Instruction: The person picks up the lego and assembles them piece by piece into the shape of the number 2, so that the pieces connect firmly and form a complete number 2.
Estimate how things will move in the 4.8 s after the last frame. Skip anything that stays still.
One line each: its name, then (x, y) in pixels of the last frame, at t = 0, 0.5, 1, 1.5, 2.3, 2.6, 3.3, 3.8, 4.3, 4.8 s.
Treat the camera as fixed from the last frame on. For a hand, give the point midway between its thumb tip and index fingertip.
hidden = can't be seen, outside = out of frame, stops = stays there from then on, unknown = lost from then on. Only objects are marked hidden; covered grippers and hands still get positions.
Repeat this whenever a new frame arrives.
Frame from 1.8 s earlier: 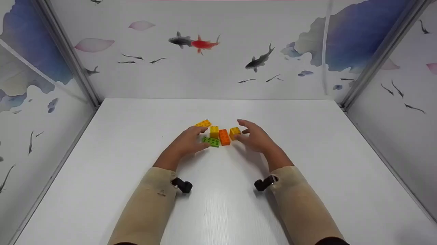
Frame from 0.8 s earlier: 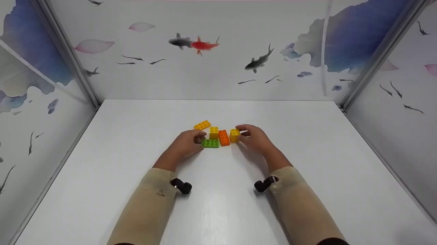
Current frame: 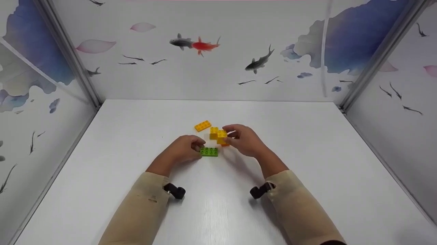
green flat lego plate: (209, 152) (208, 157) (209, 160) stops
yellow square lego brick: (222, 137) (208, 147) (206, 151) stops
right hand: (226, 135) (214, 145) (211, 150) (210, 151) (209, 151) stops

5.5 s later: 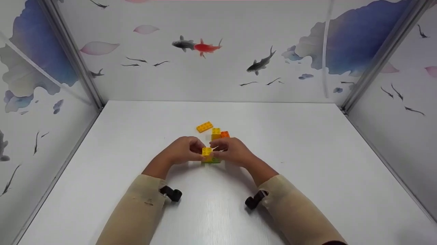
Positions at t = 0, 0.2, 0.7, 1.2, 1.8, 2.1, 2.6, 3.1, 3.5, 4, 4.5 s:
orange long lego brick: (225, 135) (225, 135) (225, 135) (226, 138) (227, 138) (229, 135) (221, 135) (214, 142) (213, 146) stops
right hand: (214, 150) (222, 141) (229, 139) (229, 141) (232, 140) (236, 138) (229, 136) (222, 142) (222, 146) stops

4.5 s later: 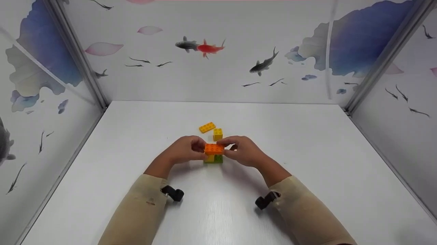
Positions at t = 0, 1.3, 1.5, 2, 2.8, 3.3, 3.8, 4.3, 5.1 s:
right hand: (223, 148) (223, 148) (222, 148) (223, 149) (228, 139) (225, 131) (222, 134) (226, 129) (225, 137)

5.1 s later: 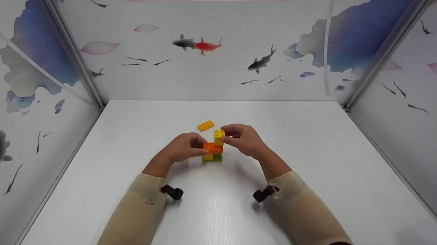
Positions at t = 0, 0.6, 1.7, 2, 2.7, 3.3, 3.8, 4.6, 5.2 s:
right hand: (224, 135) (223, 138) (223, 140) (222, 140) (223, 140) (223, 138) (222, 126) (212, 125) (215, 126)

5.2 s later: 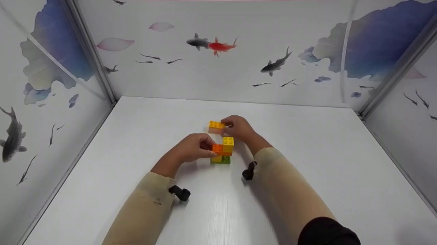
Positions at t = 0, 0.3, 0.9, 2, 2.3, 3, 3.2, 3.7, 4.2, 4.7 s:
yellow flat lego plate: (217, 125) (221, 123) (226, 126) (223, 138) stops
right hand: (225, 127) (229, 125) (234, 128) (230, 139) (230, 140) (231, 140) (231, 140) (231, 141) (231, 141) (234, 138)

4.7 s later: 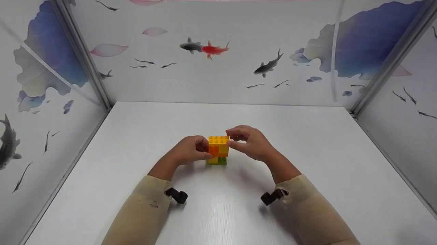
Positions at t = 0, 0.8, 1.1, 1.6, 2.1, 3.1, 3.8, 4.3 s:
yellow square lego brick: (213, 160) (213, 160) (213, 160) (213, 158) (213, 156) (215, 150) stops
yellow square lego brick: (223, 149) (223, 149) (224, 149) (224, 144) (224, 140) stops
yellow flat lego plate: (218, 140) (218, 140) (219, 141) (219, 135) stops
left hand: (215, 153) (215, 153) (215, 153) (217, 150) (215, 146) (216, 148) (206, 135) (201, 119)
right hand: (229, 139) (231, 147) (230, 149) (230, 145) (232, 142) (233, 143) (238, 135) (246, 126)

